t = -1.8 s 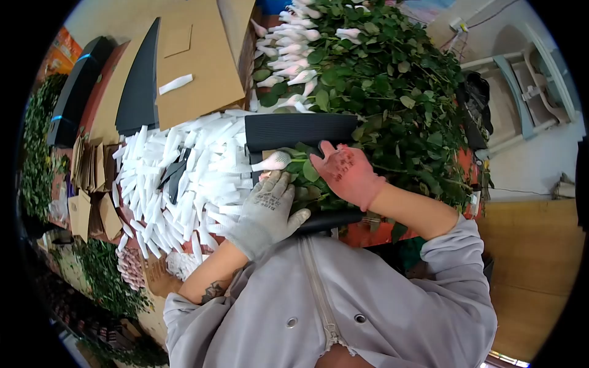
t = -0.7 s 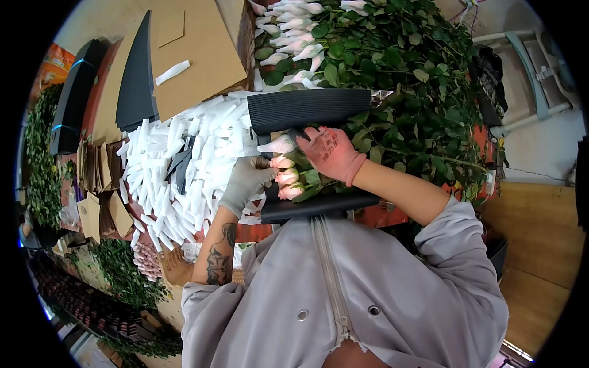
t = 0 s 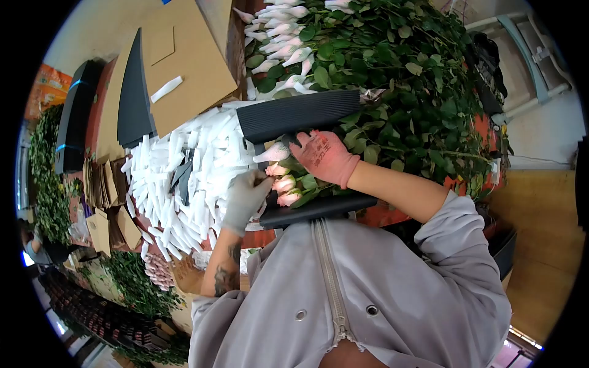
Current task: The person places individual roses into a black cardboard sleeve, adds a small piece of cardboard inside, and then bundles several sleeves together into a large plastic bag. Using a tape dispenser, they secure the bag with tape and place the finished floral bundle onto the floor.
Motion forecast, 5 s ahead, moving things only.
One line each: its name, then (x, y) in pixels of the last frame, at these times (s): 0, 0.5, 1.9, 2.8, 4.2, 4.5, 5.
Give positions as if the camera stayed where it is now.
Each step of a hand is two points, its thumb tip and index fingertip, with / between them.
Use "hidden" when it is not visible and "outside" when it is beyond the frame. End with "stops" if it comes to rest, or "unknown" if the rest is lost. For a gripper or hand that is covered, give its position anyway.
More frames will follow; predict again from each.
leafy rose with netted bud: hidden hidden hidden hidden (507, 49) (504, 81) (437, 30)
left hand: (268, 180)/(267, 182) (282, 183)/(278, 170) (290, 169)/(288, 144) (292, 177)/(283, 153) (373, 75)/(368, 66) (405, 69)/(403, 75) (410, 10)/(412, 27)
right hand: (307, 158)/(299, 146) (307, 157)/(296, 151) (376, 156)/(376, 146) (399, 119)/(394, 103) (489, 64)/(494, 64) (481, 85)/(490, 73) (459, 48)/(464, 32)

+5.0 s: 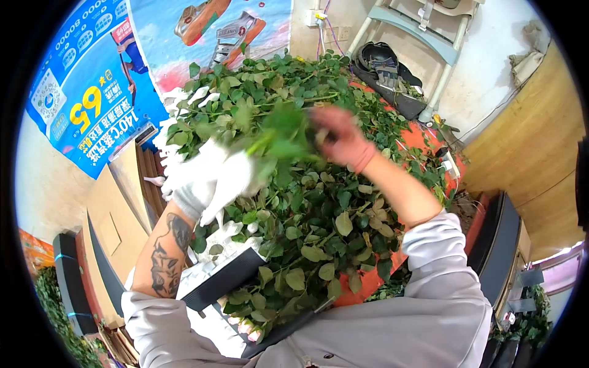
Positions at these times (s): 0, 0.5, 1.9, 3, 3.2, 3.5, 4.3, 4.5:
long-stemmed pink rose: hidden hidden (440, 60) (454, 64) (469, 28) (296, 157) (239, 315) (253, 300)
white foam bud net: hidden hidden hidden (560, 87) (508, 89) (202, 184) (223, 324) (173, 327)
left hand: (238, 151)/(260, 152) (227, 198)/(223, 188) (113, 289)/(117, 267) (165, 337)/(168, 307) (173, 332)/(175, 305) outside/(178, 302) (207, 339)/(206, 328) (168, 345)/(168, 338)
right hand: (315, 135)/(307, 116) (355, 5)/outside (463, 39)/(463, 40) (497, 54)/(494, 42) (471, 46)/(483, 41) (366, 160)/(361, 126) (261, 312)/(238, 300) (278, 294)/(249, 289)

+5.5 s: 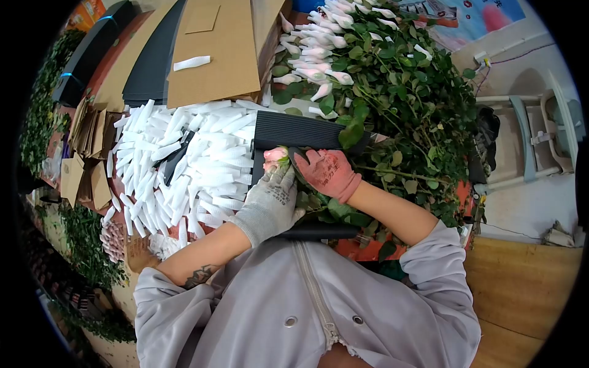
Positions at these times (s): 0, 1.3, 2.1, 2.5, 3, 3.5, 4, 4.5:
long-stemmed pink rose: (293, 158) (296, 161) (296, 161) (296, 161) (296, 161) (296, 161) (297, 155) (311, 161)
left hand: (300, 210)/(292, 176) (272, 198)/(272, 195) (293, 239)/(279, 216) (294, 236)/(283, 201) (292, 236)/(280, 206) (300, 233)/(280, 193) (300, 205)/(288, 174) (261, 179)/(260, 161)
right hand: (309, 170)/(296, 157) (291, 214)/(294, 204) (295, 205)/(295, 195) (298, 203)/(296, 191) (298, 188)/(299, 185) (302, 183)/(307, 169) (304, 170)/(308, 158) (309, 175)/(309, 161)

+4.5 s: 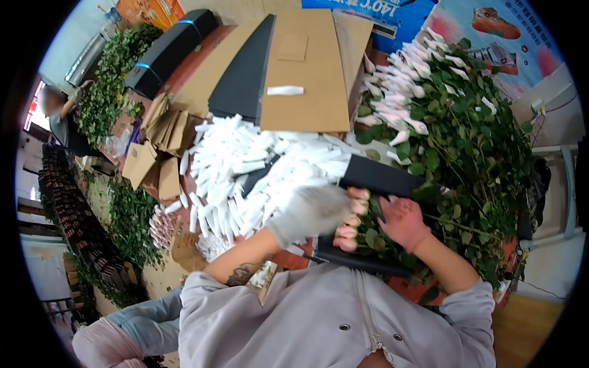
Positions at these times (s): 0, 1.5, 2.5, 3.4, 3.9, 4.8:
black corrugated sheet: (244, 78) hidden (373, 260) (363, 222) (365, 226) (392, 240)
small brown cardboard piece: (138, 164) (138, 164) (138, 164) (138, 164) (143, 156) (373, 214)
left hand: (347, 215)/(346, 198) (315, 254)/(308, 241) (318, 264)/(313, 273) (206, 153)/(198, 145) (148, 179)/(133, 150) (366, 235)/(371, 225)
right hand: (381, 216)/(384, 203) (419, 278)/(434, 252) (414, 239)/(421, 226) (373, 240)/(370, 216) (379, 246)/(377, 224) (381, 217)/(375, 195)

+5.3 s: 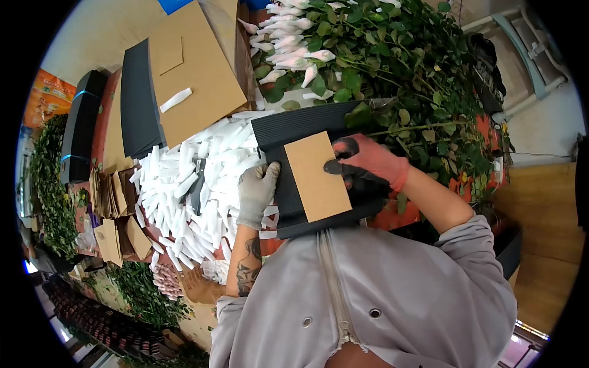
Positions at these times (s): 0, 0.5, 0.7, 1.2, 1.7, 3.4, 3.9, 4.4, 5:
black corrugated sheet: (357, 189) (338, 164) stops
small brown cardboard piece: (318, 177) (303, 170) (302, 172) (303, 179) stops
black stapler: (196, 187) (196, 187) (196, 187) (197, 177) (222, 171) (226, 154) (213, 166) stops
left hand: (277, 164)/(272, 181) (316, 214)/(299, 184) (316, 217)/(300, 189) (201, 192)/(181, 172) (219, 186)/(221, 157) (224, 156)/(207, 144) (226, 183)/(208, 150) (198, 164)/(179, 141) (243, 143)/(223, 116)
right hand: (336, 167)/(328, 163) (318, 167)/(328, 160) (310, 187)/(306, 171) (315, 191)/(306, 181) (326, 154)/(320, 155) (319, 154)/(314, 152) (339, 123)/(332, 97) (378, 31)/(376, 21) (386, 23)/(382, 17)

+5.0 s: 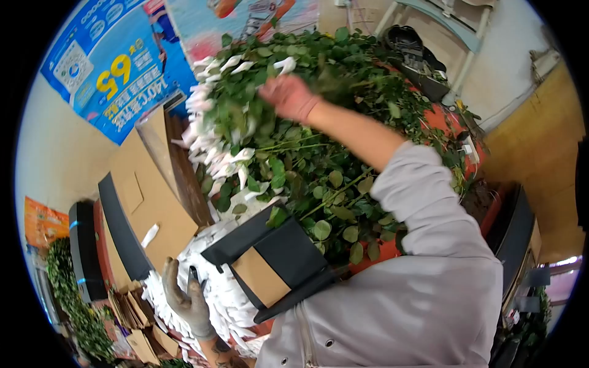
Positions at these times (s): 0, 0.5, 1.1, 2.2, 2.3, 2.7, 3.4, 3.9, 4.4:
leafy rose with netted bud: hidden hidden hidden (333, 82) (333, 56) hidden hidden hidden hidden
leafy rose with netted bud: hidden hidden hidden hidden hidden hidden (316, 63) outside hidden
left hand: (191, 282)/(173, 266) (187, 285)/(178, 272) (184, 270)/(173, 255) (201, 250)/(193, 230) (217, 232)/(212, 210) (227, 237)/(222, 218) (210, 248)/(202, 240) (189, 262)/(183, 251) (186, 282)/(180, 272)
right hand: (276, 100)/(270, 95) (280, 138)/(269, 130) (315, 157)/(298, 148) (367, 71)/(364, 61) (375, 66)/(374, 52) (337, 118)/(338, 112) (323, 58)/(316, 52) (392, 9)/outside (298, 94)/(293, 71)

